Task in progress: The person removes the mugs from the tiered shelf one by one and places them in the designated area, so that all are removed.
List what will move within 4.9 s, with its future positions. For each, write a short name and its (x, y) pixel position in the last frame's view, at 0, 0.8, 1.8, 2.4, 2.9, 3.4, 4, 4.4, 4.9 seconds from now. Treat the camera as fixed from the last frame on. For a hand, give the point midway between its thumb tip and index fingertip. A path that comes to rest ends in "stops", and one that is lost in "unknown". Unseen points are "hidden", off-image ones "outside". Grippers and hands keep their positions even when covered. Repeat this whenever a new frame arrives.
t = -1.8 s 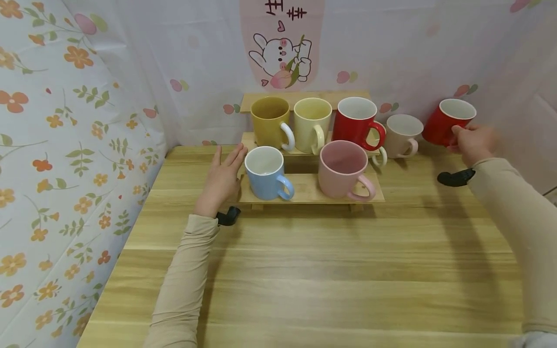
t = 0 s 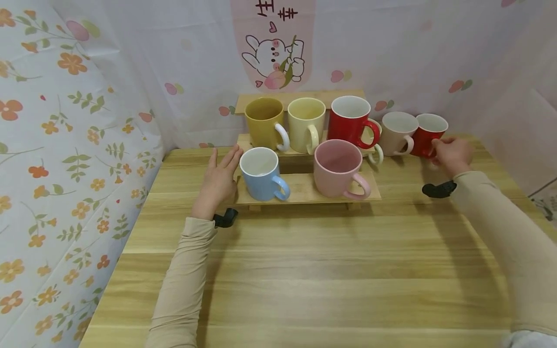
red mug with white interior: (427, 134) (442, 129) stops
right hand: (441, 141) (451, 136) (429, 143) (413, 143) (398, 137) (381, 130) (369, 132) stops

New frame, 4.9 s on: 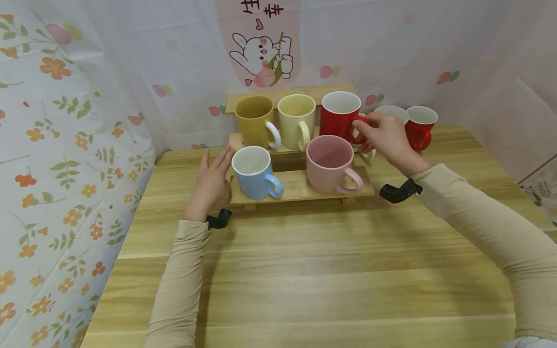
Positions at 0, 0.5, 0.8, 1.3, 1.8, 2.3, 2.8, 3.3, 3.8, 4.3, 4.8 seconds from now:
red mug with white interior: (339, 115) (349, 116) (360, 118) (379, 119) (398, 124) (402, 140) (395, 148) (381, 152) (373, 152) (370, 151) (369, 150)
right hand: (358, 126) (367, 128) (379, 129) (398, 130) (417, 134) (420, 150) (411, 157) (394, 160) (383, 161) (377, 160) (374, 163)

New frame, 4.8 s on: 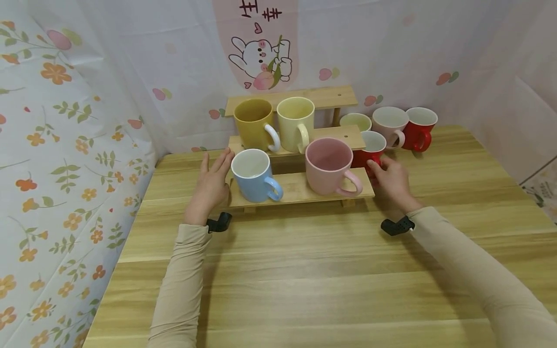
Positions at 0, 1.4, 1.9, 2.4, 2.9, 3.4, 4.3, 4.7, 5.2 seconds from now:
pale yellow mug: (296, 123) (296, 123) (296, 123) (296, 123) (296, 123) (295, 122) (305, 119) (307, 119) (324, 116)
right hand: (374, 164) (373, 135) (349, 124) (326, 123) (307, 128) (306, 135) (329, 125) (331, 123) (346, 124)

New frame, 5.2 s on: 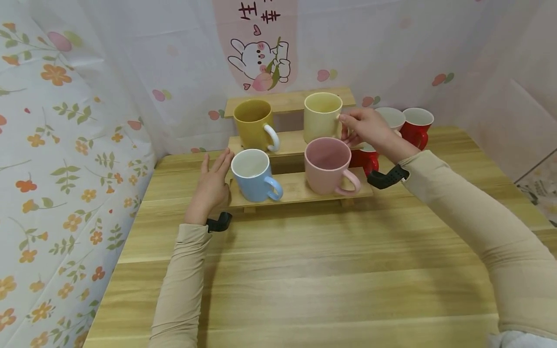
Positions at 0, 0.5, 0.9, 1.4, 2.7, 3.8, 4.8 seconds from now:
pale yellow mug: (322, 117) (347, 117) (375, 121) (404, 125) (399, 159) (397, 148) (399, 135)
right hand: (344, 124) (370, 125) (399, 129) (428, 134) (415, 169) (408, 158) (417, 151)

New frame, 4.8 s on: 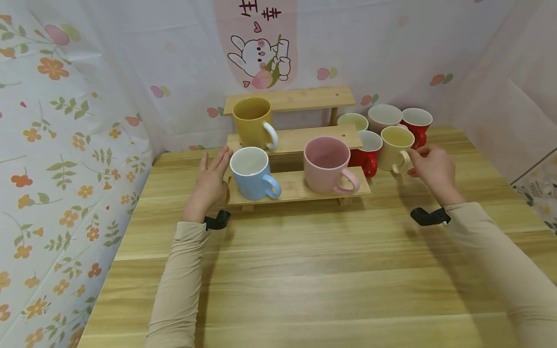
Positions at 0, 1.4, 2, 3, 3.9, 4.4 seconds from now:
right hand: (416, 151) (343, 119) (315, 118) (280, 128) (270, 134) (278, 127)

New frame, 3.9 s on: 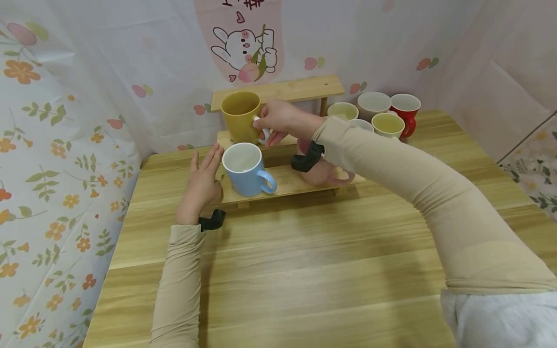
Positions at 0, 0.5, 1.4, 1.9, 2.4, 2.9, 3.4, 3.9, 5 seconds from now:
mustard mug with white handle: (242, 117) (247, 115) (287, 94) (319, 85) (359, 87) (404, 98) (427, 118) (429, 132) (421, 140)
right hand: (260, 130) (268, 122) (310, 102) (342, 90) (384, 93) (427, 104) (449, 127) (445, 141) (430, 153)

